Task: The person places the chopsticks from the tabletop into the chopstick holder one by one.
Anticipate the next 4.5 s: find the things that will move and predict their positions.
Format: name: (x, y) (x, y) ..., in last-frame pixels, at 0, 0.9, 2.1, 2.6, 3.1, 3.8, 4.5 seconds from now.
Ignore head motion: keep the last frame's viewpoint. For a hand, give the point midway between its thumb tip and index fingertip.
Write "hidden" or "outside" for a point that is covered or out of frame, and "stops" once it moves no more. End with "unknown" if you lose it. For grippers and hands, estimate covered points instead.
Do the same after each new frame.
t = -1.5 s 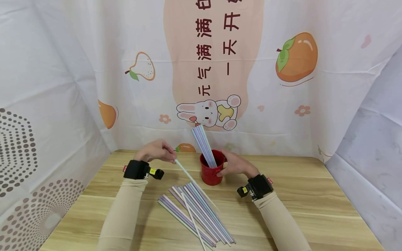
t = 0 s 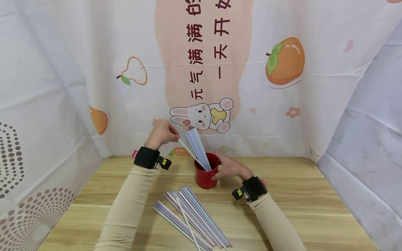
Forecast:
pale green chopstick: (192, 154) (200, 152) (194, 153) stops
pale pink chopstick: (188, 226) (188, 226) (188, 226) (191, 227) (197, 228) (186, 199) (184, 151)
left hand: (181, 137) (193, 132) (180, 200) (181, 203) (178, 200) (171, 172) (162, 129)

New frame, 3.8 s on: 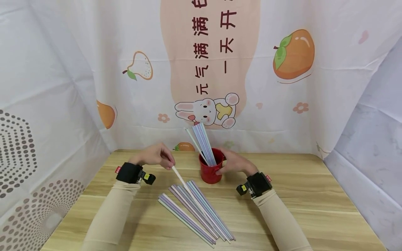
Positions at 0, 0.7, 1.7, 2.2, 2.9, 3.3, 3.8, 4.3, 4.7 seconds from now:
pale pink chopstick: (190, 194) (189, 147) (197, 152) stops
lavender chopstick: hidden hidden hidden hidden hidden (215, 211) (215, 211) (213, 204) (203, 196)
left hand: (176, 167) (167, 125) (187, 137) (193, 130) (186, 162) (197, 181) (198, 189) (193, 182) (187, 172)

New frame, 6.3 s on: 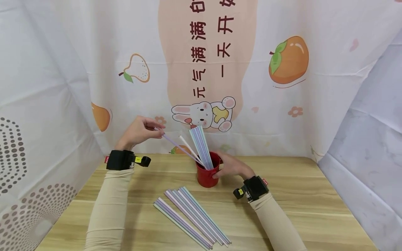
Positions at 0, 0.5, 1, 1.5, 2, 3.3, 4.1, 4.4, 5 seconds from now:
lavender chopstick: (179, 147) (190, 152) (196, 153) (194, 156) stops
pale green chopstick: (207, 215) (207, 215) (207, 215) (207, 215) (206, 213) (184, 175) (178, 149) (183, 151) (192, 153)
left hand: (166, 132) (180, 136) (190, 136) (187, 166) (191, 195) (168, 161) (161, 125) (169, 128) (183, 134)

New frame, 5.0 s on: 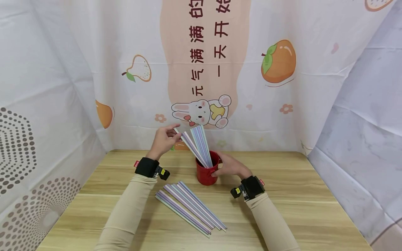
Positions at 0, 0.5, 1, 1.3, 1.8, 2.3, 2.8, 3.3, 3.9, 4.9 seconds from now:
light blue chopstick: (203, 205) (203, 205) (203, 205) (203, 205) (204, 205) (205, 201) (194, 189) (183, 170) (176, 146) (184, 146)
left hand: (183, 130) (191, 134) (189, 136) (187, 168) (187, 190) (186, 188) (179, 174) (167, 152) (160, 131) (173, 126)

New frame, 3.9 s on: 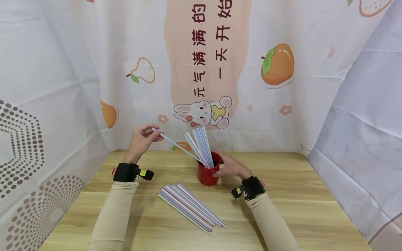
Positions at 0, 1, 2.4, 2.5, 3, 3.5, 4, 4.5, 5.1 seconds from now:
lavender chopstick: (203, 204) (203, 204) (203, 204) (203, 204) (203, 204) (203, 203) (201, 198) (198, 187) (186, 159)
left hand: (162, 131) (175, 126) (193, 143) (191, 153) (184, 187) (184, 189) (182, 184) (179, 168) (171, 137)

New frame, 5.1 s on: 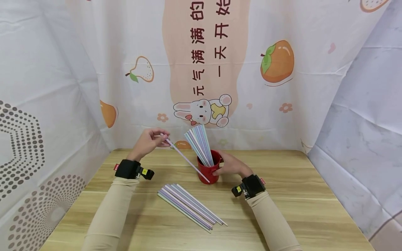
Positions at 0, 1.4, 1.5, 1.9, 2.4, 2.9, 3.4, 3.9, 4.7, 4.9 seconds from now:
lavender chopstick: (185, 158) (189, 144) (192, 146) (196, 150) (200, 150) hidden hidden hidden hidden hidden
pale pink chopstick: (202, 205) (202, 205) (202, 205) (202, 205) (202, 205) (202, 205) (202, 205) (205, 203) (195, 173) (193, 169)
left hand: (171, 136) (181, 125) (183, 127) (190, 131) (195, 135) (192, 149) (186, 193) (185, 193) (176, 160) (175, 155)

